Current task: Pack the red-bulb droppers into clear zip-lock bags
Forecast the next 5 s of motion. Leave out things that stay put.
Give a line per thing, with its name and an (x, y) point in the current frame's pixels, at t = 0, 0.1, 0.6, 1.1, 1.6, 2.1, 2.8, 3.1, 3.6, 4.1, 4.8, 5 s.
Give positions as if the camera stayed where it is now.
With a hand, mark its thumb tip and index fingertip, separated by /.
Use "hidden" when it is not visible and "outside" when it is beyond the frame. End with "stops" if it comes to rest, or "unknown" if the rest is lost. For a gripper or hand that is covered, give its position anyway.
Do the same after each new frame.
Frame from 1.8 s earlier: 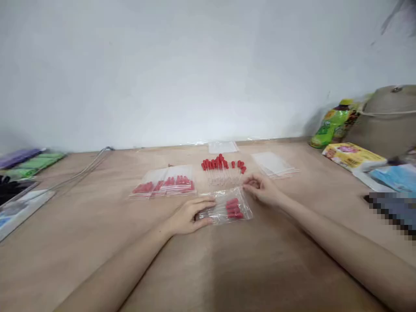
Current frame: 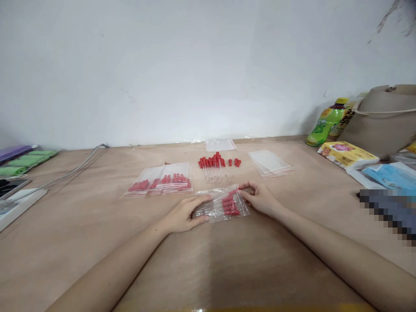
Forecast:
clear zip-lock bag: (221, 204) (221, 204) (220, 202) (221, 202) (229, 191) (200, 195) (157, 178) stops
clear zip-lock bag: hidden hidden hidden hidden hidden hidden (264, 162) (264, 163) (263, 164) (217, 208) stops
left hand: (208, 219)/(214, 197) (208, 218)/(214, 198) (208, 218)/(215, 199) (208, 218)/(215, 200) (205, 206)/(206, 186) (198, 188)/(194, 176) (159, 170)/(156, 163) (185, 179)/(186, 172) (210, 211)/(216, 206) (198, 209)/(204, 195) (217, 224)/(224, 207) (216, 223)/(223, 208)
right hand: (237, 192)/(239, 190) (235, 190)/(237, 190) (234, 191)/(236, 189) (239, 187)/(235, 188) (241, 183)/(235, 183) (235, 197)/(236, 201) (269, 169)/(270, 174) (271, 165)/(274, 164) (275, 164)/(273, 170) (234, 229)/(225, 227) (239, 161)/(239, 164) (237, 162)/(238, 165)

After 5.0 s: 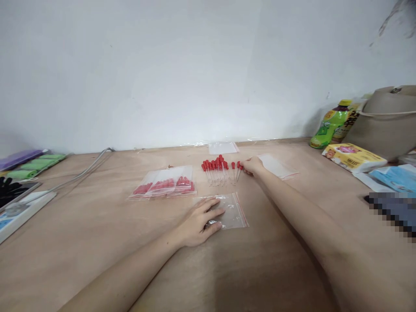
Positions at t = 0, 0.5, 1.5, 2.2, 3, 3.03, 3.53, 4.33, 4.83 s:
red-bulb dropper: (240, 172) (254, 191) (251, 193) (230, 213) (229, 213) (229, 213) (234, 215) stops
red-bulb dropper: (237, 170) (237, 170) (237, 170) (237, 170) (237, 170) (237, 170) (237, 170) (258, 185) (245, 202)
left hand: (220, 226)/(227, 211) (221, 225)/(226, 206) (221, 225)/(226, 204) (222, 223)/(227, 204) (220, 222)/(226, 208) (220, 222)/(226, 207) (219, 219)/(217, 218) (218, 222)/(223, 206) (219, 225)/(223, 202)
right hand: (240, 164)/(242, 167) (261, 174)/(263, 176) (259, 182)/(262, 184) (242, 215)/(244, 213) (241, 209)/(245, 210) (241, 208)/(245, 210) (246, 176)/(248, 177) (260, 169)/(260, 166) (253, 201)/(255, 199)

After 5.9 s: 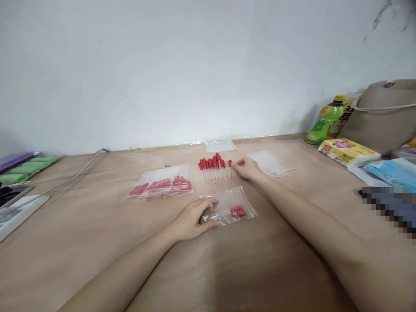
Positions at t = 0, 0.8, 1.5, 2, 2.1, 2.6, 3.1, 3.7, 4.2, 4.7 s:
red-bulb dropper: (230, 169) (259, 179) (238, 202) (227, 206) (227, 206) (227, 206) (227, 206) (227, 206) (227, 206) hidden
red-bulb dropper: hidden hidden hidden hidden (224, 169) (225, 166) (246, 167) (244, 191) (236, 197) (228, 200)
left hand: (217, 223)/(213, 215) (217, 223)/(220, 202) (218, 222)/(221, 201) (218, 222)/(223, 205) (218, 223)/(224, 207) (218, 223)/(224, 207) (218, 222)/(224, 207) (217, 221)/(221, 198) stops
right hand: (233, 166)/(237, 169) (260, 170)/(267, 165) (245, 199)/(243, 197) (244, 197)/(242, 195) (243, 186)/(244, 185) (215, 164)/(222, 168) (242, 163)/(248, 156) (251, 185)/(254, 181) (246, 198)/(247, 193) (239, 196)/(238, 195)

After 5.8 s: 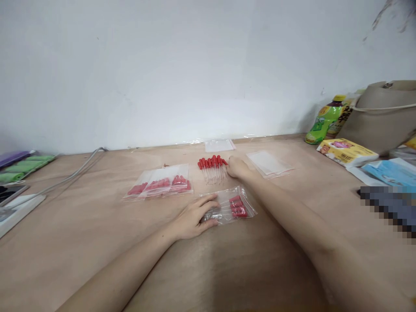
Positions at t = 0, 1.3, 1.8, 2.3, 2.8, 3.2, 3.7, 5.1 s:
clear zip-lock bag: (226, 205) (227, 206) (225, 205) (224, 205) (225, 204) (226, 204) (225, 204) (236, 176)
red-bulb dropper: (225, 166) (250, 185) (234, 200) (230, 200) (226, 198) (225, 199) hidden hidden
right hand: (227, 169)/(228, 166) (251, 185)/(252, 176) (243, 199)/(243, 195) (241, 196)/(238, 195) (238, 191)/(237, 192) (236, 194)/(233, 196) (237, 194)/(232, 194) (251, 169)/(247, 167)

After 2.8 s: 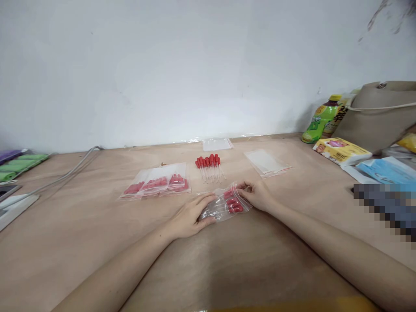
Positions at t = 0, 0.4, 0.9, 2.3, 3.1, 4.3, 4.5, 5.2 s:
clear zip-lock bag: (223, 203) (223, 203) (223, 203) (233, 174) (184, 174) stops
clear zip-lock bag: hidden hidden hidden hidden (265, 161) (218, 204) stops
red-bulb dropper: hidden hidden hidden hidden hidden (219, 166) (219, 166) (226, 162)
right hand: (236, 190)/(234, 191) (233, 193)/(230, 195) (234, 193)/(230, 193) (248, 168)/(244, 166) (205, 173)/(203, 169) (217, 186)/(219, 192) (222, 158)/(220, 160) (229, 147)/(229, 150)

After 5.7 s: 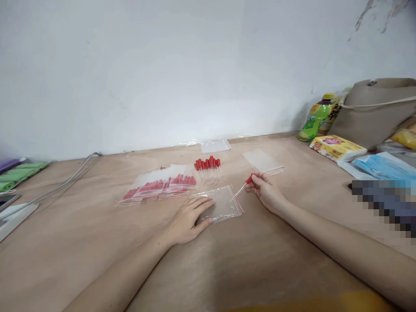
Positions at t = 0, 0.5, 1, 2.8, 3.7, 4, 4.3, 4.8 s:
red-bulb dropper: (244, 186) (233, 202) (230, 202) (222, 210) stops
red-bulb dropper: hidden hidden (219, 169) hidden (235, 198) (224, 203) (221, 206) (221, 206)
left hand: (211, 219)/(217, 202) (212, 220)/(218, 202) (212, 220)/(217, 201) (209, 218)/(214, 202) (210, 217)/(215, 199) (210, 217)/(215, 199) (210, 217)/(216, 204) (211, 217)/(209, 214)
right hand: (252, 175)/(254, 177) (246, 203)/(246, 198) (241, 202)/(243, 198) unknown

